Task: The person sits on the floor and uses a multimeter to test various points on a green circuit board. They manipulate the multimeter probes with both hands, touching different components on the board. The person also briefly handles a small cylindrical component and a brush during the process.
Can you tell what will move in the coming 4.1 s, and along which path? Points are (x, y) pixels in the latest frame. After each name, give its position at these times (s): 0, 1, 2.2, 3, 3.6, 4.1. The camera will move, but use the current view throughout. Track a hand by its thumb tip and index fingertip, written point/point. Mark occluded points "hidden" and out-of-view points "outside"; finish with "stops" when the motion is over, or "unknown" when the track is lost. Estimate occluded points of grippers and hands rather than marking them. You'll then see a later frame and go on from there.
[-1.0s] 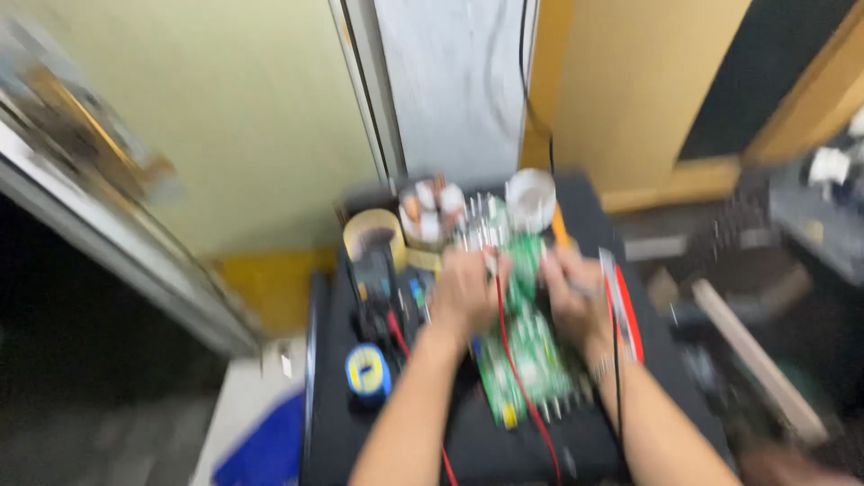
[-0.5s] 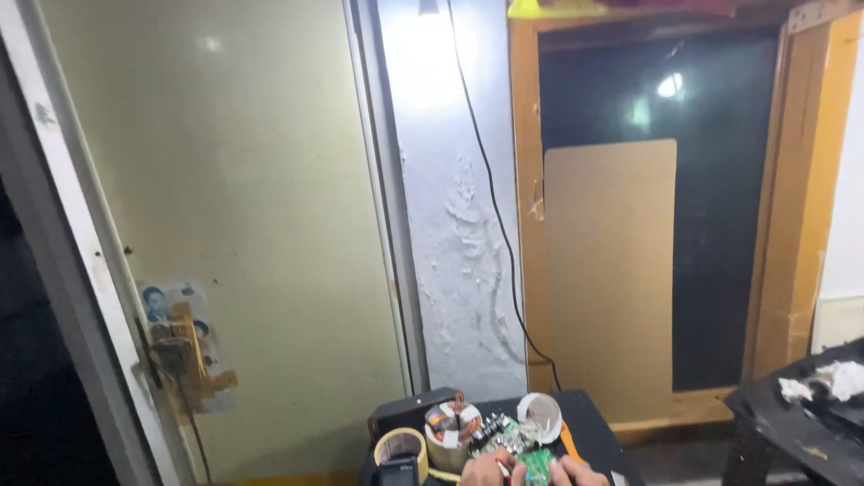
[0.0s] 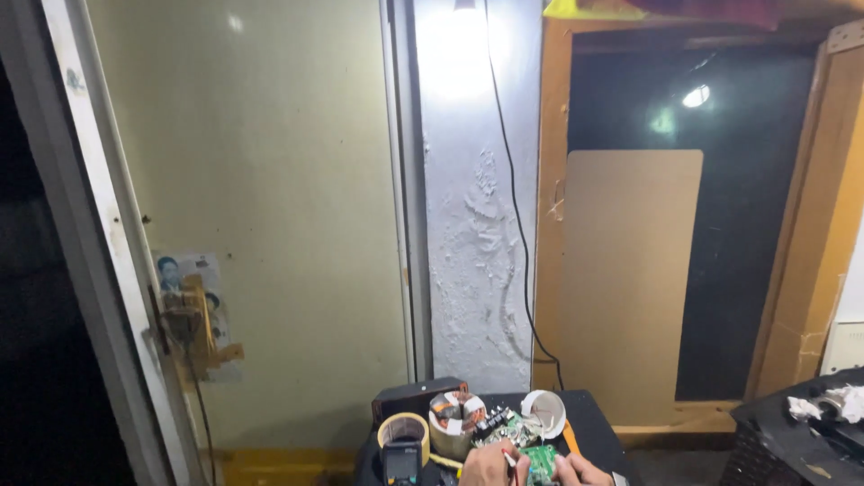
red multimeter probe: (510, 460) (512, 460) (519, 470) outside outside outside
left hand: (525, 454)/(513, 465) (531, 458)/(520, 466) (532, 460)/(523, 462) outside outside outside

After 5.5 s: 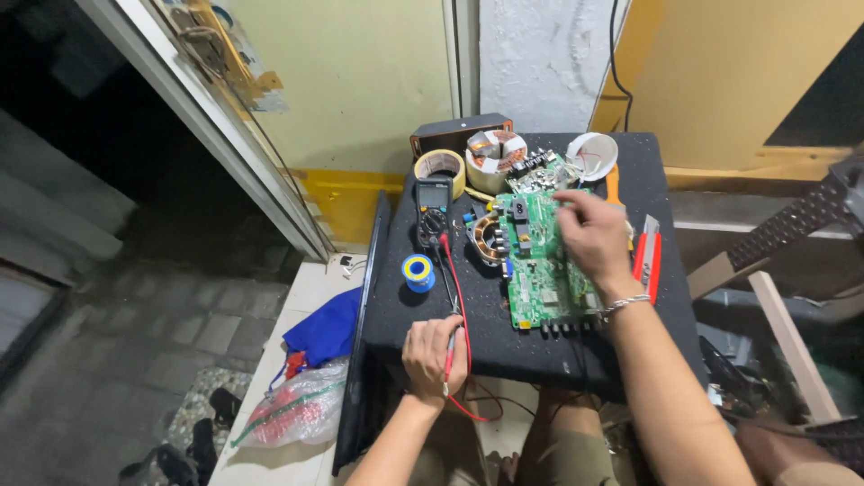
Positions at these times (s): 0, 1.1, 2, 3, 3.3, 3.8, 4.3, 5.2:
red multimeter probe: (448, 358) (519, 192) (519, 210) (521, 214) (522, 213) (521, 213) (521, 214) (527, 208)
grey multimeter probe with black lead: (566, 281) (605, 219) (607, 239) (595, 250) (594, 253) (592, 254) (594, 255) (585, 266)
left hand: (461, 327)/(462, 317) (543, 194)/(534, 197) (538, 201)/(530, 209) stops
right hand: (559, 213)/(549, 196) (575, 195)/(578, 186) (567, 211)/(562, 217) (563, 220)/(558, 222) (562, 221)/(556, 222) (564, 220)/(558, 221) (562, 221)/(557, 223) (551, 229)/(553, 234)

